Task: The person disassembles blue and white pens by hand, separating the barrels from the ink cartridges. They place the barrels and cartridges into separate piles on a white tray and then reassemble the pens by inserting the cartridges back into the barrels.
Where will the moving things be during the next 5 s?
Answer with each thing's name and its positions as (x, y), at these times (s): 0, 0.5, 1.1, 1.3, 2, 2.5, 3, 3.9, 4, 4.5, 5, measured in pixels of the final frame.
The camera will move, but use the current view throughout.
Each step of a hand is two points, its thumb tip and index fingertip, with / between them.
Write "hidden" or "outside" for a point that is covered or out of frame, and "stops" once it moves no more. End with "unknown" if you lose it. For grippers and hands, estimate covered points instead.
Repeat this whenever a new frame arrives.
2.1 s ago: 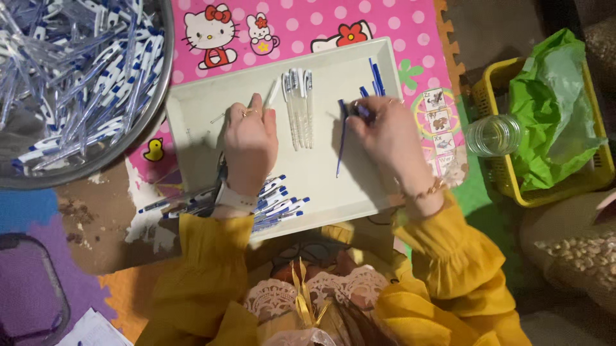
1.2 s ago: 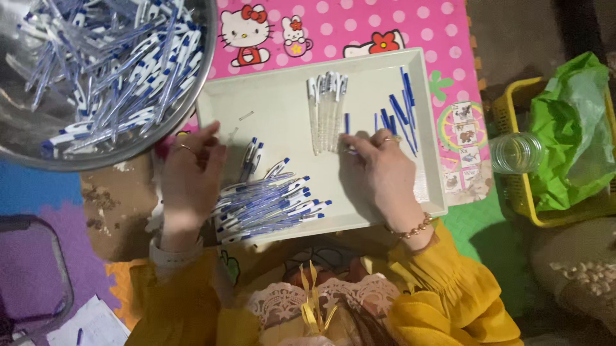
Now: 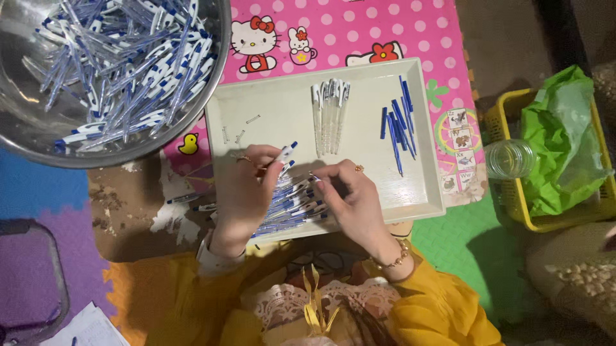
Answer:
blue and white pen: (277, 162) (298, 164) (296, 174) (297, 174) (299, 184) (300, 196) (300, 186) (253, 178) (260, 175) (233, 173) (282, 158)
blue ink cartridge: hidden hidden hidden hidden hidden hidden hidden (273, 141) (282, 142) (318, 141) (317, 143)
blue pen plunger: (293, 146) (306, 131) (299, 141) (304, 145) (303, 151) (305, 160) (303, 155) (338, 140) (320, 159) (321, 146) (313, 155)
thin blue refill used as a prying tool: (316, 178) (308, 171) (303, 173) (303, 175) hidden hidden hidden hidden (348, 144) (346, 133) (340, 143)
left hand: (277, 159)/(276, 151) (291, 170)/(296, 146) (292, 182)/(293, 150) (298, 176)/(300, 143) (300, 192)/(294, 156) (298, 202)/(294, 169) (301, 197)/(293, 165) (255, 186)/(263, 172) (256, 180)/(265, 168) (231, 174)/(231, 163) (290, 162)/(288, 153)
right hand: (319, 182)/(316, 173) (310, 174)/(308, 160) (307, 175)/(303, 168) (309, 174)/(305, 170) (305, 184)/(302, 177) (312, 190)/(308, 187) (307, 189)/(304, 186) (354, 125)/(344, 126) (328, 136)/(321, 137) (324, 128)/(325, 138) (318, 138)/(316, 138)

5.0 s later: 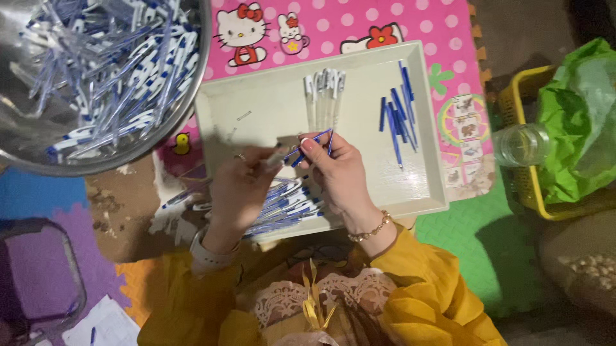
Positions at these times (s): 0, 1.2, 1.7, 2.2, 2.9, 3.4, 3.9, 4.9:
blue and white pen: (269, 161) (311, 124) (314, 116) stops
blue ink cartridge: (306, 143) (395, 119) hidden hidden hidden hidden hidden hidden
blue and white pen: hidden hidden (265, 167) (266, 162) (275, 158) (285, 174) (286, 179) (273, 194)
blue pen plunger: hidden hidden (276, 151) (290, 148) (300, 133) (305, 144) (299, 146) (326, 137)
thin blue refill used as a prying tool: (330, 143) (330, 150) (375, 153) (336, 165) (310, 174) (298, 177) (295, 180) hidden
left hand: (279, 165)/(277, 155) (311, 128)/(300, 102) (267, 136)/(261, 112) (273, 158)/(269, 155) (277, 165)/(277, 157) (289, 181)/(289, 162) (289, 185)/(286, 158) (272, 196)/(285, 187)
right hand: (306, 139)/(305, 139) (327, 154)/(332, 124) (373, 154)/(377, 134) (341, 173)/(339, 168) (313, 179)/(310, 170) (302, 181)/(299, 170) (300, 181)/(296, 173) (343, 120)/(330, 124)

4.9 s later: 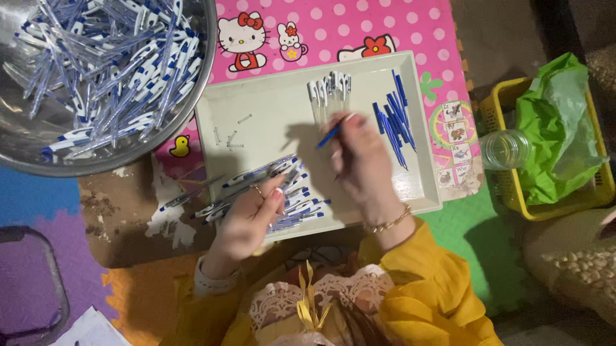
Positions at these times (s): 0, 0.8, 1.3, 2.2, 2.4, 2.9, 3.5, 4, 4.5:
blue and white pen: (276, 191) (253, 177) (221, 159) (197, 157) (207, 157) (300, 121) (311, 117) stops
blue ink cartridge: hidden (305, 151) (301, 132) (341, 160) (383, 163) (396, 149) (388, 146) (381, 143) (381, 143)
blue pen plunger: (330, 135) (331, 150) (335, 143) (377, 160) (411, 157) hidden hidden hidden hidden
blue and white pen: hidden hidden hidden hidden hidden hidden (265, 169) (264, 161) (290, 147)
thin blue refill used as a prying tool: hidden (358, 144) (360, 143) (424, 144) (439, 144) (421, 109) hidden hidden hidden
left hand: (275, 193)/(287, 185) (256, 188)/(259, 167) (240, 162)/(236, 147) (201, 161)/(195, 163) (211, 167)/(203, 164) (301, 121)/(295, 101) (274, 142)/(271, 132) (268, 164)/(261, 169) (294, 154)/(292, 151)
right hand: (347, 119)/(334, 122) (331, 135)/(331, 142) (335, 130)/(333, 136) (378, 143)/(378, 149) (415, 137)/(414, 143) (405, 118)/(413, 120) (383, 139)/(387, 133) (327, 171)/(330, 170) (324, 173)/(324, 167)

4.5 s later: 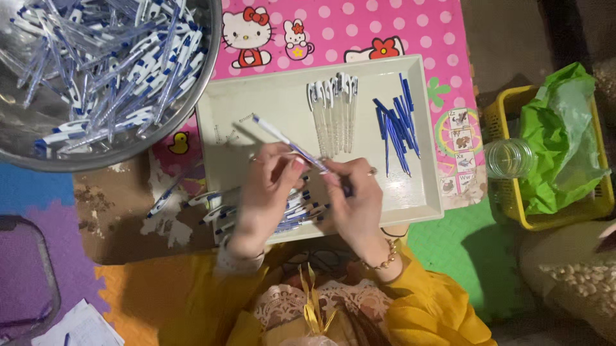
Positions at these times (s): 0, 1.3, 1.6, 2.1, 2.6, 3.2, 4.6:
blue and white pen: (294, 147) (305, 181) (301, 183) (298, 188) (294, 189) (287, 191) (237, 165)
blue pen plunger: (256, 118) (317, 149) (316, 152) (306, 152) (300, 154) (316, 160) (308, 180)
thin blue refill used as a prying tool: hidden (315, 179) (311, 181) (309, 186) (304, 189) (346, 158) (333, 161)
left hand: (299, 155)/(296, 151) (300, 190)/(302, 161) (295, 191)/(301, 165) (293, 203)/(295, 173) (289, 207)/(291, 178) (280, 194)/(288, 179) (243, 167)/(240, 168)
right hand: (327, 175)/(328, 170) (318, 179)/(317, 175) (313, 181)/(313, 178) (311, 183)/(308, 180) (306, 187)/(303, 183) (320, 150)/(307, 147) (302, 153)/(297, 160)

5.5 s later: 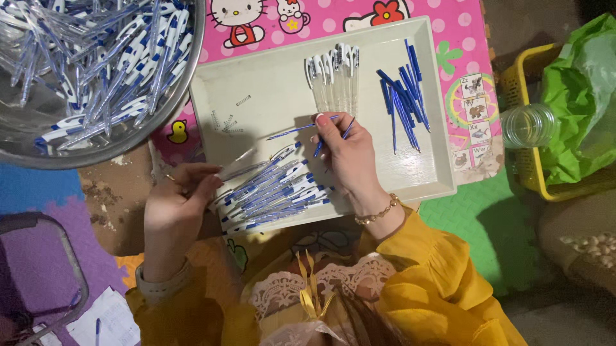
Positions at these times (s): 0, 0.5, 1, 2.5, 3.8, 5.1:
blue and white pen: (221, 173) (239, 139) (287, 99) (306, 101) stops
blue ink cartridge: (298, 129) (298, 136) (413, 131) (396, 111) stops
blue pen plunger: (320, 145) (318, 151) hidden hidden (409, 147) (409, 147)
blue and white pen: hidden hidden hidden (253, 147) (292, 178) (281, 179)
thin blue refill used as a prying tool: (347, 128) (347, 138) hidden (375, 175) (301, 177) (293, 177)
left hand: (216, 175)/(219, 167) (257, 150)/(256, 148) (307, 124)/(297, 97) (258, 143)/(258, 135) (295, 189)/(288, 164) (289, 181)/(279, 162)
right hand: (320, 117)/(318, 122) (318, 122)/(316, 129) (405, 96)/(418, 105) (375, 185)/(376, 179) (308, 181)/(305, 173) (297, 179)/(292, 172)

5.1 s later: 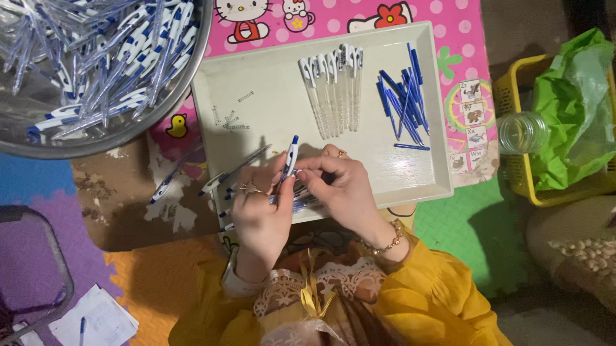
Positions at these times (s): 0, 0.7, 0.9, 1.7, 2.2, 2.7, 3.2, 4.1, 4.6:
blue and white pen: (285, 174) (286, 173) (285, 174) (288, 175) (285, 178) (290, 175) (289, 181) (291, 187) (291, 188)
left hand: (292, 176)/(283, 157) (288, 183)/(278, 154) (288, 184)/(277, 154) (292, 189)/(278, 158) (291, 190)/(277, 161) (294, 190)/(281, 161) (298, 194)/(285, 168) (297, 201)/(287, 169) (297, 202)/(285, 172)
right hand: (300, 175)/(296, 167) (302, 174)/(297, 166) (301, 174)/(296, 165) (300, 175)/(294, 170) (297, 179)/(292, 174) (295, 177)/(289, 173) (305, 180)/(299, 172) (302, 185)/(298, 178) (304, 185)/(297, 180)

